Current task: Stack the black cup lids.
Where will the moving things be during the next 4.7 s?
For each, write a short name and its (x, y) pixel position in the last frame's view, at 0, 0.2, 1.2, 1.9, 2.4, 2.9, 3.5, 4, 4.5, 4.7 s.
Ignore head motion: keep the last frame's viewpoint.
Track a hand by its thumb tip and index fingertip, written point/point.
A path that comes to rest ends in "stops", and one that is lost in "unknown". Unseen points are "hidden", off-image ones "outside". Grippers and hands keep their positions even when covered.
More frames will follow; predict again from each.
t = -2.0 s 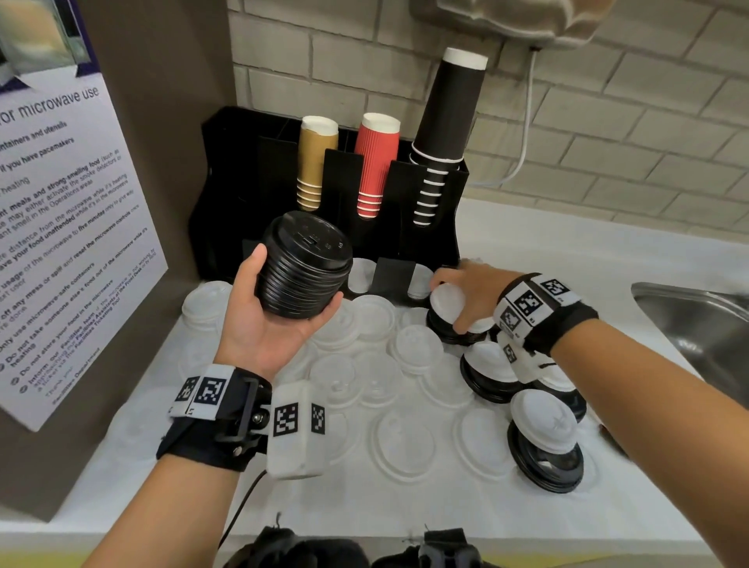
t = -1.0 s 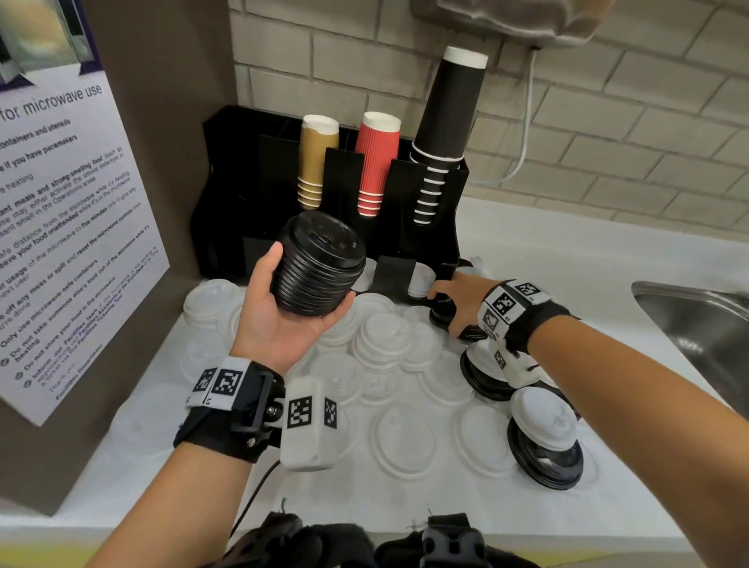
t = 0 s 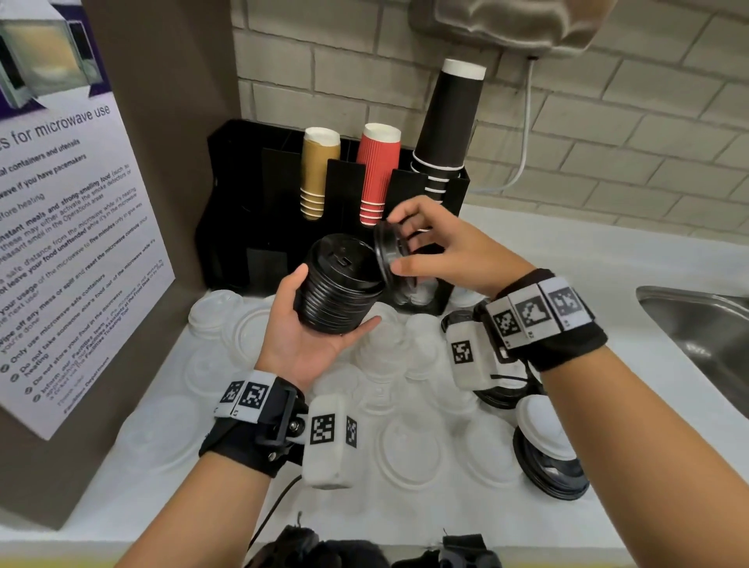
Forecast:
stack of black cup lids: (339, 285) (348, 290) (354, 285) (351, 286) (367, 294) (377, 301) (371, 296) (402, 312) (392, 305) (391, 302)
black cup lid: (392, 254) (377, 262) (361, 262) (358, 263) hidden hidden hidden hidden hidden hidden
black cup lid: hidden hidden (471, 330) (461, 322) (412, 260) (392, 271) (379, 271) (414, 290) (403, 281) (402, 278)
white cup lid: (497, 368) (497, 368) (497, 368) (497, 368) (497, 368) (497, 368) (497, 368) (500, 367) (474, 345) (471, 346)
left hand: (316, 268)/(355, 264) (325, 269)/(365, 267) (327, 271)/(363, 267) (320, 268)/(356, 265) (349, 276)/(383, 275) (359, 286)/(383, 281) (343, 283)/(375, 279) (372, 292)/(404, 295) (361, 286)/(395, 289) (360, 284)/(394, 288)
right hand: (392, 267)/(390, 227) (371, 272)/(354, 231) (468, 321)/(471, 306) (467, 350)/(440, 308) (404, 301)/(403, 227) (387, 307)/(369, 243) (449, 275)/(444, 255) (491, 398)/(470, 343) (470, 356)/(476, 311) (481, 395)/(485, 333)

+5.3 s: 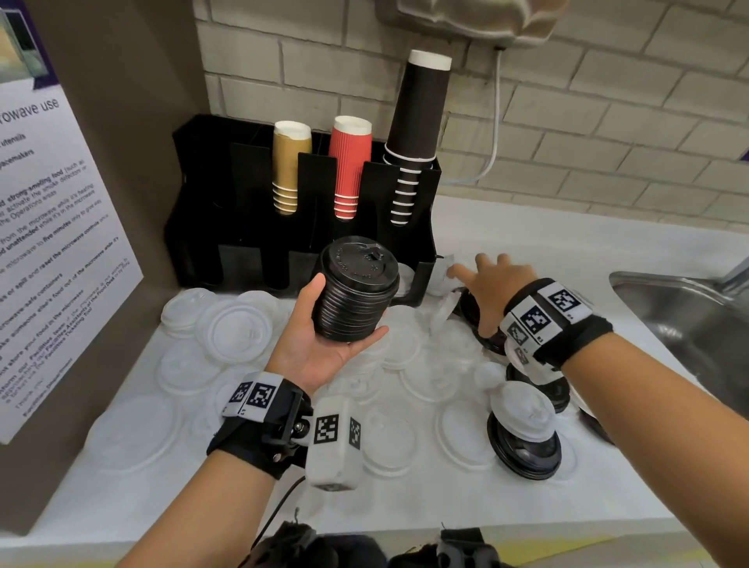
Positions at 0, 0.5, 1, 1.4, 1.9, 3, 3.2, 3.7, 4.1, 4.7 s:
stack of black cup lids: (355, 290) (359, 298) (374, 297) (355, 286) (354, 287) (371, 293) (369, 299) (373, 301) (376, 299) (359, 284)
black cup lid: (480, 316) (389, 263) (394, 265) (366, 259) (363, 259) (382, 266) hidden hidden hidden hidden
black cup lid: (524, 449) (524, 449) (524, 449) (524, 449) (524, 449) (451, 300) (412, 277) (386, 265) (388, 265) (367, 252)
white cup lid: (523, 411) (523, 411) (523, 411) (527, 412) (489, 359) (471, 357) (471, 357) hidden hidden hidden
left hand: (330, 279)/(366, 278) (339, 279)/(371, 279) (358, 283)/(380, 281) (326, 274)/(364, 269) (322, 275)/(365, 273) (347, 280)/(386, 283) (355, 282)/(389, 285) (352, 288)/(385, 289) (358, 286)/(395, 288) (325, 270)/(364, 269)
right hand: (485, 331)/(453, 275) (390, 276)/(370, 225) (387, 286)/(355, 237) (489, 405)/(467, 356) (508, 386)/(467, 310) (448, 327)/(443, 267) (403, 291)/(399, 237) (381, 289)/(362, 239) (389, 281)/(379, 228) (526, 367)/(542, 336)

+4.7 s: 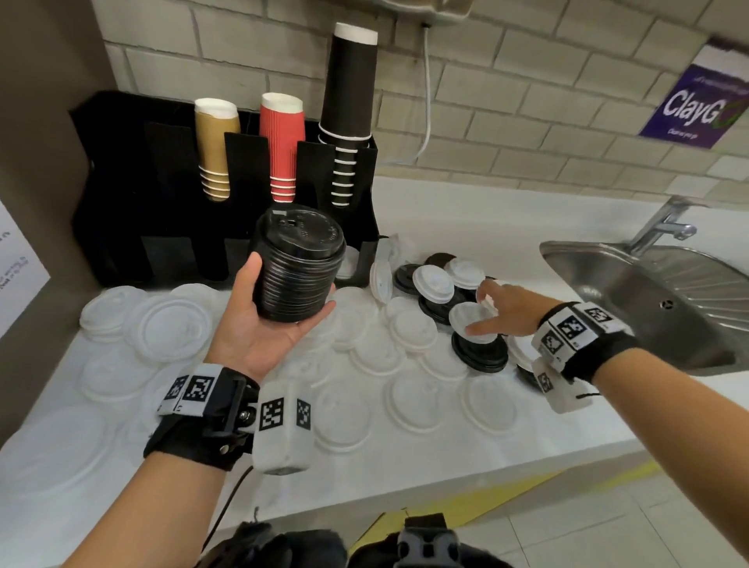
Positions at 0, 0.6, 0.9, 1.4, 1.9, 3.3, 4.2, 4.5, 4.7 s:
stack of black cup lids: (297, 265) (299, 264) (305, 260) (323, 264) (316, 264) (274, 252) (291, 237) (275, 234) (271, 233)
black cup lid: (302, 232) (305, 231) (312, 226) (330, 233) hidden hidden hidden hidden hidden
black cup lid: (480, 350) (480, 350) (484, 346) (404, 236) (315, 213) (268, 216) (311, 197) (291, 194) (285, 192)
white cup lid: (473, 321) (395, 313) stops
left hand: (259, 252)/(302, 250) (259, 255)/(303, 252) (267, 250)/(312, 247) (299, 256)/(338, 254) (281, 255)/(320, 256) (240, 242)/(283, 240) (270, 224)/(291, 222) (252, 223)/(276, 221) (243, 222)/(274, 221)
right hand: (467, 332)/(480, 303) (442, 320)/(443, 278) (486, 370)/(469, 325) (410, 270)/(399, 211) (326, 243)/(300, 188) (527, 294)/(529, 283) (470, 327)/(455, 282) (424, 297)/(420, 263) (423, 294)/(413, 266)

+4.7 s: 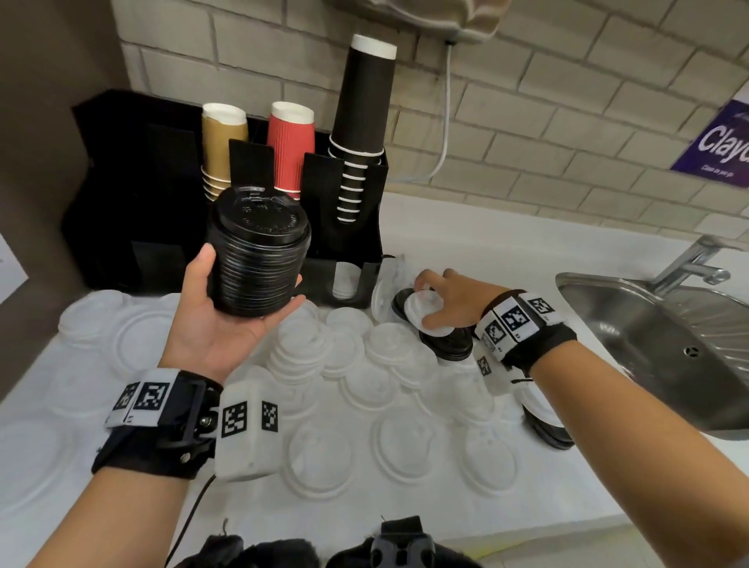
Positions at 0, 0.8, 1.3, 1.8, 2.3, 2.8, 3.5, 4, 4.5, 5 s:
stack of black cup lids: (259, 252) (246, 250) (257, 254) (270, 266) (272, 269) (277, 271) (291, 276) (307, 289) (308, 299) (296, 281)
black cup lid: (261, 215) (249, 213) (261, 217) (275, 229) (277, 231) (282, 233) (297, 239) hidden hidden hidden
black cup lid: (549, 429) (549, 429) (549, 429) (549, 429) (550, 424) (551, 420) (555, 409) (367, 263) (322, 261) (301, 246)
small white cup lid: (428, 312) (357, 395) stops
small white cup lid: (470, 303) (468, 303) (357, 330) (357, 330) (357, 330) (357, 330) (357, 330) hidden hidden hidden
white cup lid: (542, 405) (542, 405) (544, 401) (546, 397) (485, 404) (419, 412) stops
left hand: (223, 240)/(267, 237) (210, 240)/(263, 237) (225, 241)/(264, 240) (241, 253)/(275, 249) (243, 257)/(273, 250) (251, 261)/(281, 253) (265, 269)/(294, 259) (276, 276)/(324, 273) (280, 288)/(318, 283) (258, 278)/(302, 272)
right hand: (425, 324)/(417, 292) (452, 307)/(462, 284) (369, 304)/(375, 270) (526, 398)/(535, 360) (470, 410)/(459, 355) (535, 390)/(545, 371) (540, 410)/(559, 377) (354, 279)/(360, 218) (318, 276)/(298, 230) (388, 228)/(385, 196)

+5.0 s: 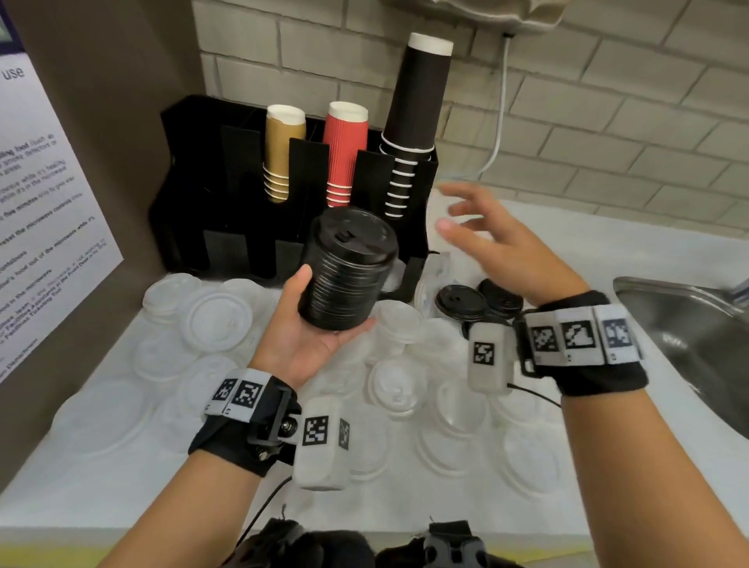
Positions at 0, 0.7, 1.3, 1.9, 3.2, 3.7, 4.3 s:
stack of black cup lids: (346, 269) (345, 259) (347, 262) (374, 276) (360, 262) (383, 280) (387, 285)
black cup lid: (460, 302) (456, 299) (439, 229) (387, 229) (367, 228) hidden hidden
black cup lid: (485, 333) (485, 333) hidden hidden (481, 262) (403, 250) (407, 253)
left hand: (312, 266)/(352, 261) (312, 257)/(343, 251) (328, 259)/(332, 238) (357, 282)/(357, 250) (338, 266)/(343, 243) (361, 288)/(361, 255) (368, 288)/(369, 257)
right hand: (436, 221)/(435, 190) (439, 304)/(447, 277) (438, 238)/(436, 199) (391, 260)/(349, 218) (477, 278)/(481, 230) (399, 258)/(413, 217) (405, 274)/(403, 225)

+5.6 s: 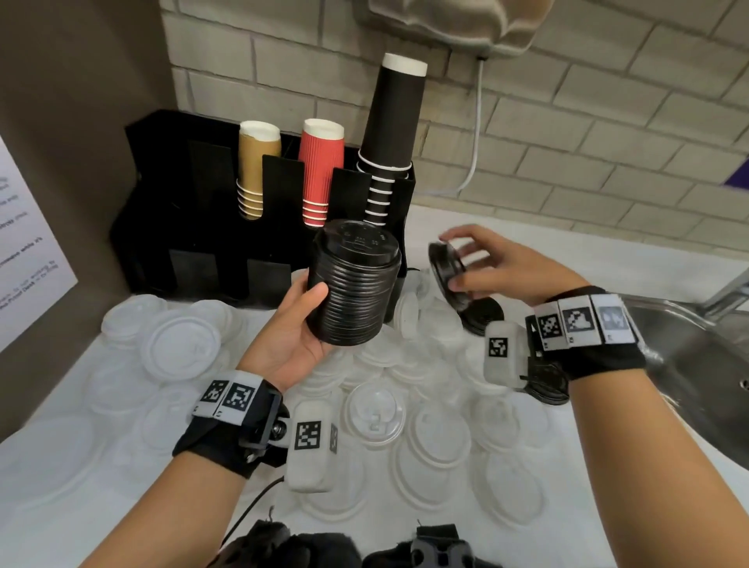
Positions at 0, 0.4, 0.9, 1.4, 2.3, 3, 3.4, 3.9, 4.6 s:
stack of black cup lids: (353, 282) (358, 298) (363, 301) (347, 287) (352, 292) (343, 302) (341, 290) (312, 267) (322, 274)
black cup lid: (447, 275) (379, 251) (372, 258) (356, 250) (362, 255) hidden hidden hidden hidden
black cup lid: (547, 381) (547, 381) (547, 381) (547, 381) (447, 278) (299, 268) (331, 255) (303, 224) (322, 226)
black cup lid: (481, 315) (481, 315) (481, 315) (481, 315) (481, 315) hidden hidden (480, 314) (414, 221)
left hand: (329, 285)/(339, 265) (341, 297)/(342, 271) (338, 305)/(346, 276) (321, 294)/(332, 269) (328, 300)/(335, 273) (320, 313)/(324, 276) (312, 303)/(317, 272) (289, 279)/(296, 251) (298, 285)/(300, 260)
right hand: (453, 289)/(440, 246) (387, 272)/(360, 218) (386, 280)/(338, 236) (492, 314)/(494, 289) (450, 292)/(445, 236) (365, 278)/(318, 232) (384, 247)/(357, 190) (463, 322)/(463, 289) (413, 228)/(402, 186)

